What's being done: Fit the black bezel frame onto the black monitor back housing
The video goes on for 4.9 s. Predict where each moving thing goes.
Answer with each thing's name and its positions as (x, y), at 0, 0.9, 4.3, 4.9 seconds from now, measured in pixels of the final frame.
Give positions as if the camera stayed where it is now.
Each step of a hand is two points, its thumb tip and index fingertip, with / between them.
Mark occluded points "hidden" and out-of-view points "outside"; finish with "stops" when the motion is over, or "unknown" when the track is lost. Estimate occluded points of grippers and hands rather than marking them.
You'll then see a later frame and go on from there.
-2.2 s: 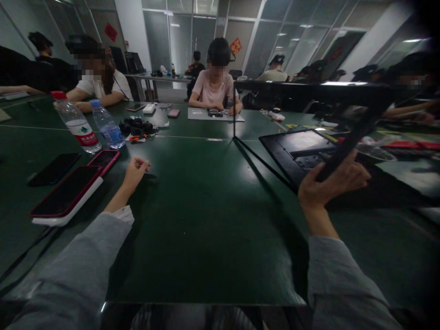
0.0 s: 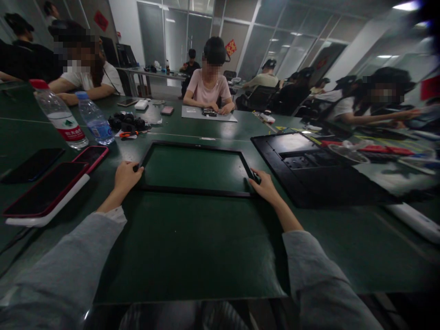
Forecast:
black monitor bezel frame: (197, 168) (197, 168) (213, 105) (212, 154)
black monitor back housing: (313, 167) (313, 167) (249, 151) (209, 158)
left hand: (142, 167)/(139, 165) (142, 167)/(139, 164) (156, 160)/(150, 159) (165, 175)/(161, 169)
right hand: (249, 179)/(249, 169) (250, 181)/(250, 169) (266, 172)/(285, 163) (275, 161)/(268, 159)

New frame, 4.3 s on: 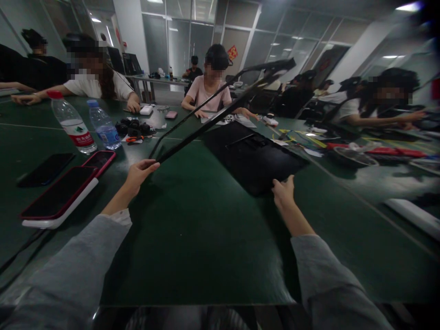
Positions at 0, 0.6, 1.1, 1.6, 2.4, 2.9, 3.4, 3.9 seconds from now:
black monitor bezel frame: (217, 112) (217, 158) (214, 157) (212, 160) (213, 161) (214, 161) (209, 164) (208, 168)
black monitor back housing: (253, 156) (213, 163) (213, 163) (212, 162) (213, 163) (214, 163) (210, 165) (208, 169)
left hand: (162, 164)/(156, 163) (170, 179)/(167, 173) (170, 179)/(168, 174) (171, 181)/(169, 175) (156, 171)/(154, 162) (158, 170)/(156, 164) (155, 169)/(151, 167) (154, 166)/(153, 167)
right hand: (271, 177)/(290, 167) (279, 165)/(272, 164) (265, 176)/(269, 164) (266, 178)/(269, 167) (267, 178)/(270, 168) (266, 177)/(270, 169) stops

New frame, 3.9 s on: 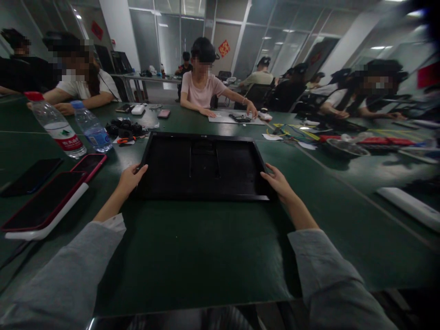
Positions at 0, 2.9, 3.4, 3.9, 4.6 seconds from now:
black monitor bezel frame: (203, 166) (286, 130) (214, 144) (197, 163) (197, 168)
black monitor back housing: (203, 167) (315, 167) stops
left hand: (147, 167)/(146, 168) (137, 167)/(132, 169) (144, 161)/(142, 157) (140, 171)/(142, 172) (143, 173)/(141, 171)
right hand: (259, 172)/(261, 164) (306, 166)/(336, 152) (282, 162)/(296, 150) (251, 174)/(253, 168) (255, 173)/(258, 166)

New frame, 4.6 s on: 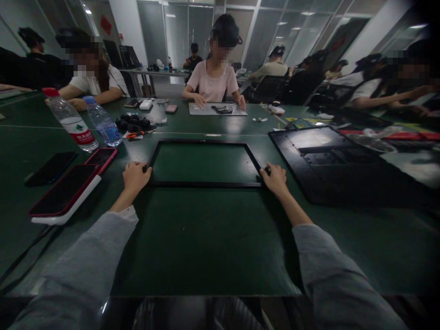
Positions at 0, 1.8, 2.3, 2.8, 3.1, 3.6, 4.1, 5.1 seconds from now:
black monitor bezel frame: (204, 163) (208, 104) (220, 104) (215, 143) (215, 153) (216, 157) (214, 158) (206, 158)
black monitor back housing: (333, 163) hidden (245, 152) (214, 158) (214, 158) (214, 158) (214, 159) (206, 160)
left hand: (151, 168)/(149, 165) (162, 157)/(152, 161) (160, 159)/(151, 160) (167, 171)/(158, 166) (171, 176)/(164, 171) (174, 181)/(168, 176) (157, 165)/(155, 156) (151, 163)/(148, 160)

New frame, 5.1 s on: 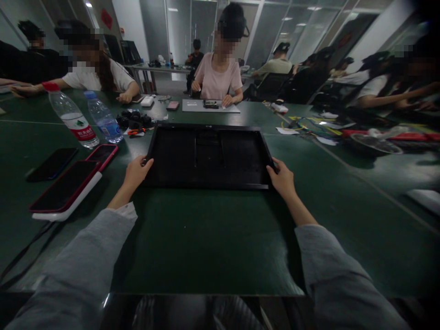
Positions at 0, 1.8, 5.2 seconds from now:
black monitor bezel frame: (208, 156) (208, 158) (222, 141)
black monitor back housing: (208, 158) (208, 160) (344, 165)

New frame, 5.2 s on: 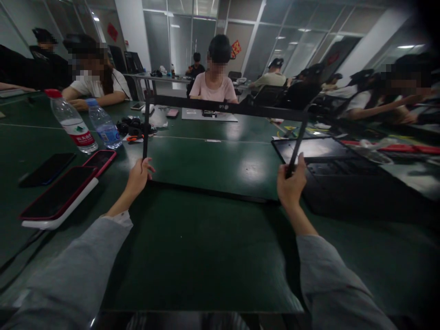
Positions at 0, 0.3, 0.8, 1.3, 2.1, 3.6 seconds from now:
black monitor bezel frame: (220, 149) (205, 164) (205, 166) (206, 169) (205, 168) (209, 164)
left hand: (147, 159)/(151, 161) (147, 161)/(148, 167) (150, 169)/(150, 169) (153, 171)/(151, 172) (155, 170)/(153, 163) (172, 182)/(167, 180)

